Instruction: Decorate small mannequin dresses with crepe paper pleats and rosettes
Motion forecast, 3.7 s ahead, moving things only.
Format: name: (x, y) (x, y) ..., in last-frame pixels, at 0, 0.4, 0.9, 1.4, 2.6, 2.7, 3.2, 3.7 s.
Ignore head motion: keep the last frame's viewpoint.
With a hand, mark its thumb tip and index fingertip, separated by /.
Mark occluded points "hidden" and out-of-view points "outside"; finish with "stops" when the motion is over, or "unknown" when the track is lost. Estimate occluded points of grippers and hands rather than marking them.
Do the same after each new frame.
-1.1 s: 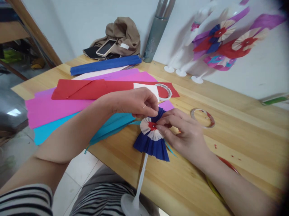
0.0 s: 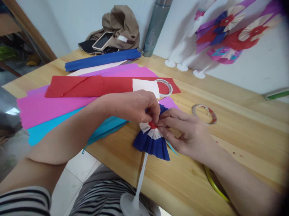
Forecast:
left hand: (147, 119)/(154, 128) (144, 119)/(150, 127) (142, 121)/(142, 131) (143, 121)/(142, 129) (141, 122)/(146, 133) (141, 122)/(148, 133) (142, 118)/(149, 128) (141, 119)/(145, 130)
right hand: (161, 126)/(157, 131) (161, 127)/(154, 131) (160, 128)/(157, 134) (160, 124)/(153, 127) (163, 125)/(154, 127) (163, 127)/(154, 131) stops

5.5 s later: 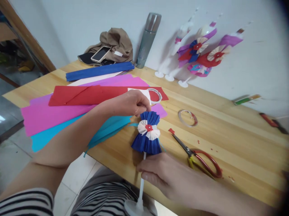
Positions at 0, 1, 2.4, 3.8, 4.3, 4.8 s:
mannequin with blue pleated dress and rosette: (148, 135) (199, 92) (200, 97) (200, 93) (227, 99) (212, 102)
left hand: (140, 111)/(149, 115) (198, 74)/(187, 77) (213, 87)/(194, 96) (214, 88)/(192, 78) (219, 102)/(213, 90) (217, 125)/(211, 114)
right hand: (144, 171)/(152, 186) (168, 115)/(159, 118) (167, 116)/(158, 118) (170, 115)/(162, 119) unknown

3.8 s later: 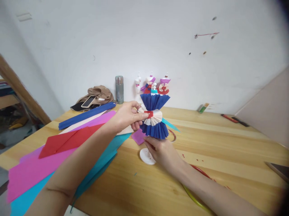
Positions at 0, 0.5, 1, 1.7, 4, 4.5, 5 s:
mannequin with blue pleated dress and rosette: (154, 119) (158, 122) (165, 122) (189, 100) hidden (179, 90) (179, 90)
left hand: (153, 116)/(142, 112) (155, 125)/(151, 118) (154, 140)/(150, 134) (148, 127)/(145, 129) unknown

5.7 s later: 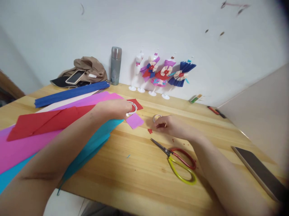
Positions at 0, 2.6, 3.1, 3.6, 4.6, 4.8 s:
bare white mannequin with pink waistband: (137, 66) (137, 66) (137, 66) (138, 67) (144, 121) (140, 126)
small red crepe paper scrap: (150, 131) (171, 130) (182, 138) stops
left hand: (124, 115)/(122, 120) (108, 98)/(111, 102) (112, 105)/(112, 108) (112, 108)/(112, 108) (132, 100)/(131, 116) (136, 111)/(135, 120)
right hand: (159, 128)/(156, 132) (168, 132)/(174, 137) (141, 95)/(137, 86) (134, 71)/(136, 71) (146, 129)/(146, 138) (142, 133)/(141, 141)

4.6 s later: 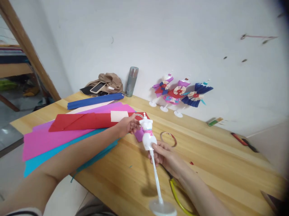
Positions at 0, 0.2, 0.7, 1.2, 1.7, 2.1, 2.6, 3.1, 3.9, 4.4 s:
bare white mannequin with pink waistband: (149, 136) (145, 139) (144, 140) (142, 144) (144, 149) (146, 151) (145, 150) (146, 151) stops
left hand: (142, 114)/(139, 128) (144, 125)/(142, 133) (145, 131)/(143, 133) (147, 137)/(141, 141) (149, 142)/(144, 144) (150, 143)/(146, 146) (150, 144)/(148, 145) (153, 150)/(148, 145) (152, 149)/(152, 142) (150, 149)/(153, 144)
right hand: (150, 143)/(150, 152) (146, 147)/(145, 154) (146, 145)/(147, 138) (144, 150)/(142, 145) (147, 147)/(150, 156) (151, 146)/(151, 153) (153, 148)/(151, 155) (152, 147)/(153, 155) (153, 148)/(157, 157) (154, 148)/(154, 148)

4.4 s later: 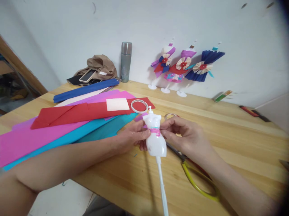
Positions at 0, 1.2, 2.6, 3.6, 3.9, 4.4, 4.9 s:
bare white mannequin with pink waistband: (154, 135) (153, 136) (156, 139) (156, 138) (157, 137) (155, 129) (150, 129)
left hand: (156, 132)/(158, 127) (160, 134)/(155, 125) (163, 150)/(157, 150) (163, 147)/(154, 150) (163, 143)/(155, 148) (154, 131)/(159, 139) (154, 131)/(162, 134)
right hand: (160, 131)/(161, 131) (161, 132)/(161, 137) (154, 136)/(161, 139) (159, 139)/(167, 139) (163, 139)/(170, 139) (169, 131)/(173, 134) (164, 124)/(170, 132)

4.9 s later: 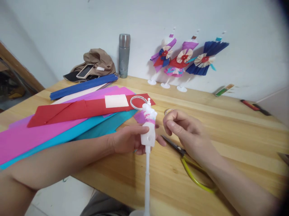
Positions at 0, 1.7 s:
bare white mannequin with pink waistband: (149, 125) (152, 134)
left hand: (152, 127)/(161, 130) (150, 142)/(167, 137)
right hand: (163, 119)/(168, 128) (176, 129)/(177, 136)

